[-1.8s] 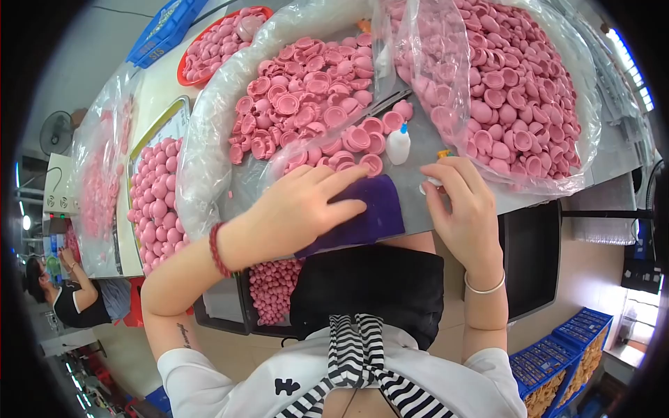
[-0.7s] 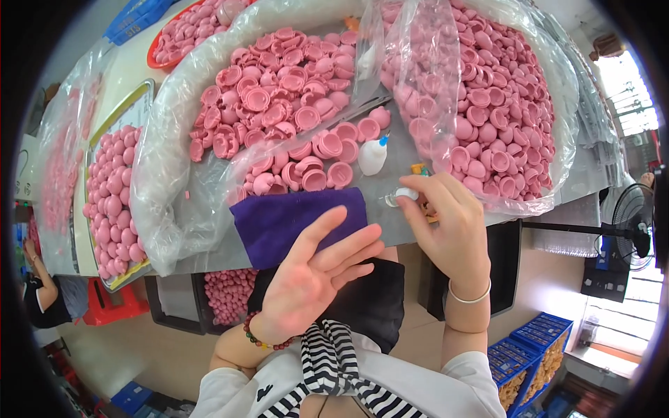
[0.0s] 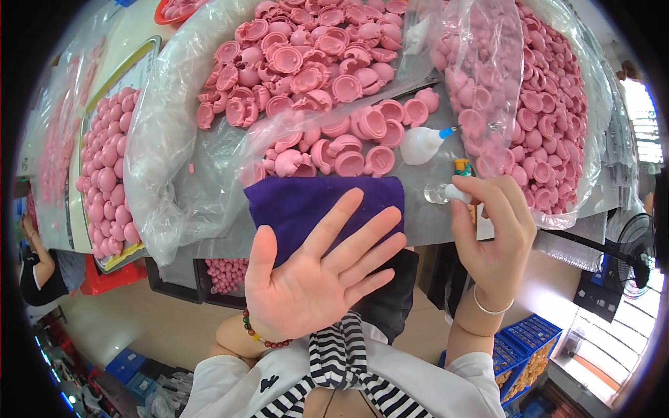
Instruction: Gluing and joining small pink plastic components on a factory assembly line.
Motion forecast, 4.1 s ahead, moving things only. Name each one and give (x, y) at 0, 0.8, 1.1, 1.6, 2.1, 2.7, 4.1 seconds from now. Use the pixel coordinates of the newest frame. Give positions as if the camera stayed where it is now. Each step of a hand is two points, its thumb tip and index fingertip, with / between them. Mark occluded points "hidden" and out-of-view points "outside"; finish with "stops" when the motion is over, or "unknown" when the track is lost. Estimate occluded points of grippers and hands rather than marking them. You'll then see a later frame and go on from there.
white bottle cap with brush: (458, 193) (431, 240) (430, 239) (431, 248) (478, 204) (456, 193) (422, 240)
right hand: (461, 203)/(465, 186) (430, 245)/(443, 225) (434, 245)/(442, 227) (437, 248)/(446, 234) (484, 210)/(495, 193) (457, 204)/(461, 186) (425, 238)/(431, 219)

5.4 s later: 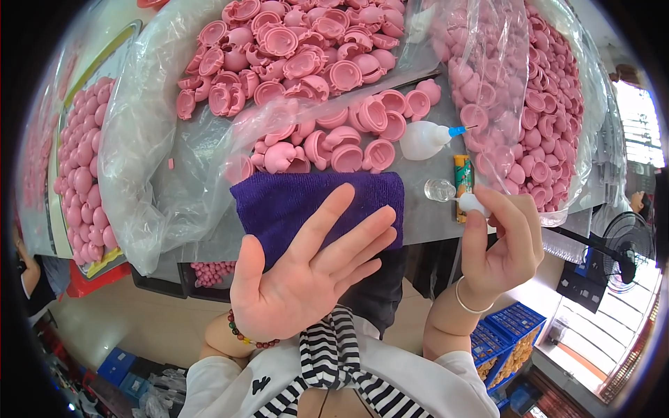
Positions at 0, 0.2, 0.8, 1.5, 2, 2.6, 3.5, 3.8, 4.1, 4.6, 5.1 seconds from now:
white bottle cap with brush: (473, 205) (476, 201) (455, 190) (433, 256) (446, 244) (427, 242) (455, 191) (455, 191) (473, 204) (446, 252) (446, 243)
right hand: (473, 211)/(485, 193) (474, 206)/(484, 186) (458, 200)/(464, 183) (434, 250)/(447, 238) (439, 240)/(451, 227) (428, 239)/(439, 221) (459, 198)/(464, 182) (458, 198)/(464, 183) (472, 207)/(488, 193) (439, 250)/(455, 232) (436, 247)/(446, 230)

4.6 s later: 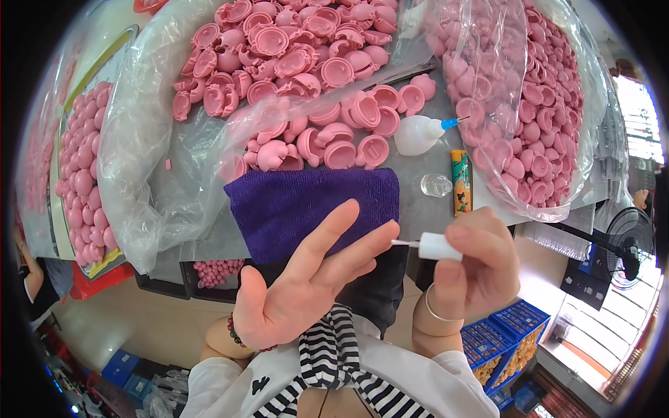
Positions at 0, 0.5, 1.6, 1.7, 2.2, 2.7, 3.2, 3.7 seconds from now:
white bottle cap with brush: (439, 248) (438, 238) (452, 186) stops
left hand: (234, 263)/(345, 200) (230, 254)/(342, 200) (361, 304)/(358, 241) (359, 302)/(357, 238) (316, 287)/(347, 235) (292, 301)/(297, 247) (267, 315)/(245, 266) (215, 264)/(308, 215)
right hand: (432, 246)/(446, 227) (429, 243)/(437, 225) (455, 193)/(464, 171) (452, 195)/(481, 167) (371, 228)/(375, 220) (372, 223)/(374, 223) (374, 221)/(375, 221) (435, 187)/(454, 162)

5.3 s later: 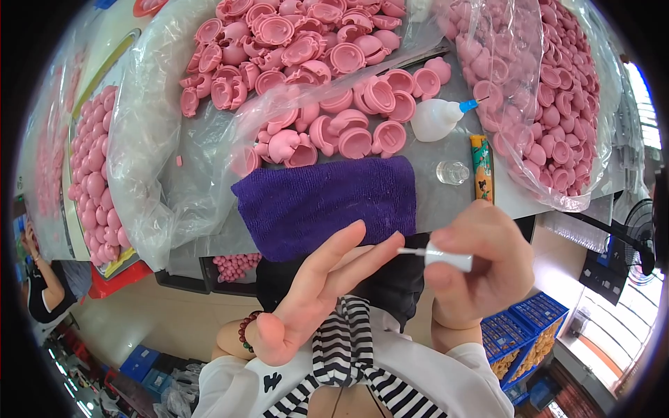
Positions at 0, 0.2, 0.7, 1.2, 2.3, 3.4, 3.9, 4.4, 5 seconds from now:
purple cloth: (326, 205) (326, 205) (326, 205) (326, 205) (326, 205) (326, 205) (326, 205) (326, 205) (314, 212)
white bottle cap with brush: (448, 257) (459, 250) (438, 249) (488, 179) (446, 255) (484, 222) (479, 178) (467, 175) (467, 175)
right hand: (410, 247)/(435, 227) (417, 247)/(446, 228) (413, 253)/(445, 231) (474, 177)/(491, 156) (405, 260)/(432, 234) (461, 218)/(484, 194) (466, 180)/(478, 158) (366, 274)/(381, 255) (357, 252)/(367, 242)

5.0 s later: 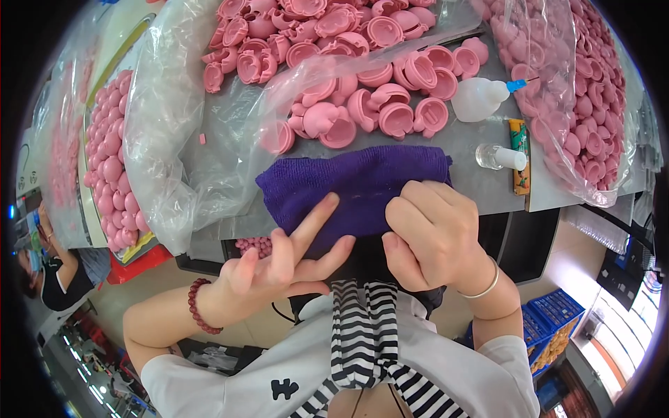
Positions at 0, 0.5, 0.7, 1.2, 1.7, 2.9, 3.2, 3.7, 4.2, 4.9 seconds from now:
white bottle cap with brush: (510, 159) (510, 159) (510, 159) (504, 155) (523, 259) (467, 253) (468, 240) (522, 158) (507, 157) (507, 157)
left hand: (321, 273)/(343, 222) (290, 354)/(252, 267) (235, 299)/(320, 203) (259, 254)/(362, 188) (266, 329)/(383, 206) (255, 244)/(387, 197) (259, 234)/(380, 193) (245, 256)/(361, 190) (397, 296)/(382, 202) (297, 277)/(311, 222)
right hand: (394, 237)/(406, 226) (461, 242)/(466, 237) (518, 168)/(536, 143) (504, 156)/(513, 142) (522, 285)/(526, 237) (459, 271)/(482, 230) (472, 259)/(491, 224) (522, 153)/(532, 142) (398, 282)/(417, 246) (387, 245)/(409, 233)

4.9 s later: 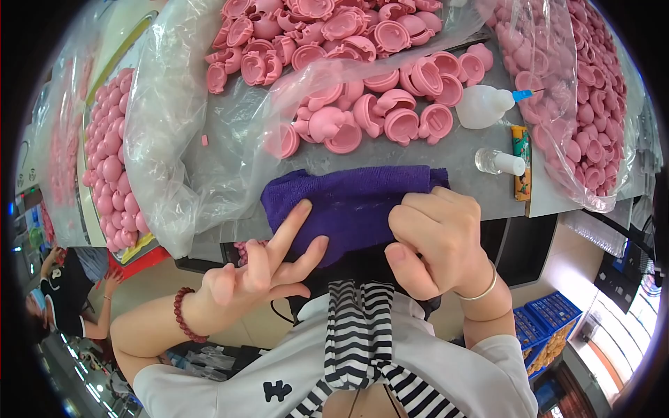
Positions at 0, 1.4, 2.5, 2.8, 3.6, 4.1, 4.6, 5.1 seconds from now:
purple cloth: (350, 207) (373, 196) (373, 196) (358, 193) (342, 204) (361, 202) (370, 190) (370, 190)
white bottle cap with brush: (509, 164) (553, 239) (528, 242) (476, 182) (441, 184) (469, 194) (528, 177) (506, 164)
left hand: (298, 279)/(314, 225) (277, 314)/(382, 203) (295, 367)/(380, 218) (371, 260)/(389, 219) (292, 235)/(334, 234) (332, 273)/(298, 196) (345, 279)/(271, 184) (245, 213)/(347, 161)
right hand: (390, 250)/(411, 238) (535, 239)/(552, 220) (519, 254)/(525, 222) (502, 191)/(478, 173) (453, 187)/(435, 170) (488, 190)/(466, 176) (524, 175)/(539, 169) (502, 165)/(515, 159)

